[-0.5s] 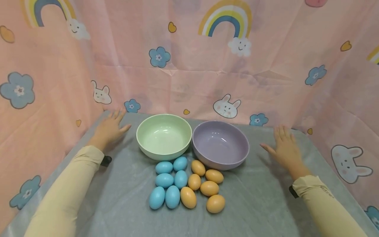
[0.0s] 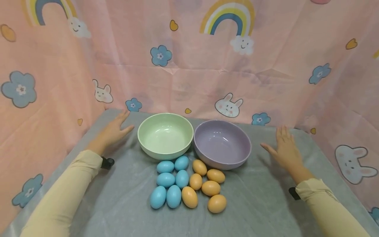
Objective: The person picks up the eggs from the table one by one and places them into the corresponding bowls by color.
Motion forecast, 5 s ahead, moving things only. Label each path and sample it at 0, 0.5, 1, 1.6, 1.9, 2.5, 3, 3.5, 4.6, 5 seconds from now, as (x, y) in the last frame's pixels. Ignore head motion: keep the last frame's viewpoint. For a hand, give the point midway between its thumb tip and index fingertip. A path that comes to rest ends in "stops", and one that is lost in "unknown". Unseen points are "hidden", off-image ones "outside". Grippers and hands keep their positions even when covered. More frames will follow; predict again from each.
left hand: (138, 118) (141, 121) (144, 125) (145, 126) stops
right hand: (274, 134) (273, 139) (273, 144) (270, 151) (267, 155) (257, 165) (243, 176) (237, 181) (226, 192) (225, 196)

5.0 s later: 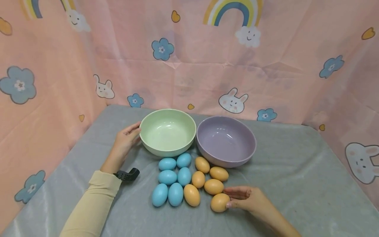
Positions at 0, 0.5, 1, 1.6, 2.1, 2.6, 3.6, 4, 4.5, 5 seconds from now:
orange egg: (220, 203) (220, 203) (220, 204) (220, 205) (220, 205) (221, 204) (228, 176) (228, 161) (223, 147) (216, 138)
right hand: (229, 195) (228, 198) (228, 200) (227, 201) (227, 201) (229, 200) (237, 172) (237, 158) (232, 145) (224, 137)

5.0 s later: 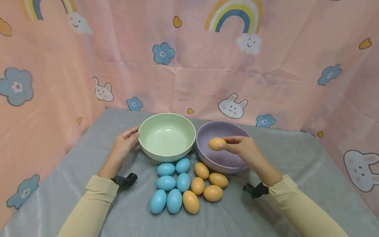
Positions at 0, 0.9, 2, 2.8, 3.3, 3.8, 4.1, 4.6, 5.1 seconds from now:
orange egg: (217, 144) (213, 147) (214, 149) (213, 149) (229, 141) stops
right hand: (225, 142) (221, 143) (220, 146) (223, 142) (230, 157) (225, 172) (224, 174) (222, 178) (219, 183)

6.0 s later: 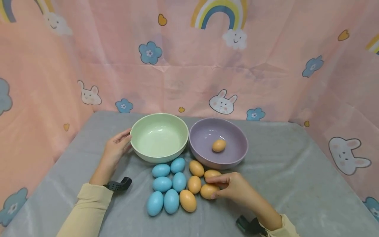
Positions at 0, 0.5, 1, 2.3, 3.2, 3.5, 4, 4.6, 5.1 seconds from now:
orange egg: (210, 192) (210, 195) (212, 193) (217, 182) (217, 158) (213, 145) (211, 131) (217, 127) (220, 129)
right hand: (212, 187) (214, 191) (216, 190) (221, 180) (223, 155) (218, 143) (216, 130) (221, 125) (226, 126)

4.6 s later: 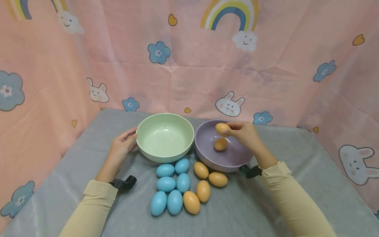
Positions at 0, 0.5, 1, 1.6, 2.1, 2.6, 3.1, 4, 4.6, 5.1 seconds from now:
orange egg: (223, 129) (227, 131) (227, 133) (223, 138) stops
right hand: (228, 127) (232, 129) (233, 131) (228, 136) (228, 139) (228, 139) (228, 139) (229, 136) (230, 155) (234, 169)

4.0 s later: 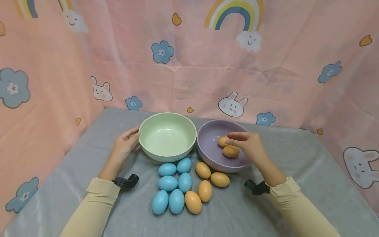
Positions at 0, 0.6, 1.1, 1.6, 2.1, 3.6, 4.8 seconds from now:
orange egg: (220, 180) (220, 180) (220, 180) (220, 180) (220, 180) (219, 180) (228, 161)
right hand: (231, 137) (233, 155) (236, 170) (236, 180) (235, 181) (226, 179) (236, 159)

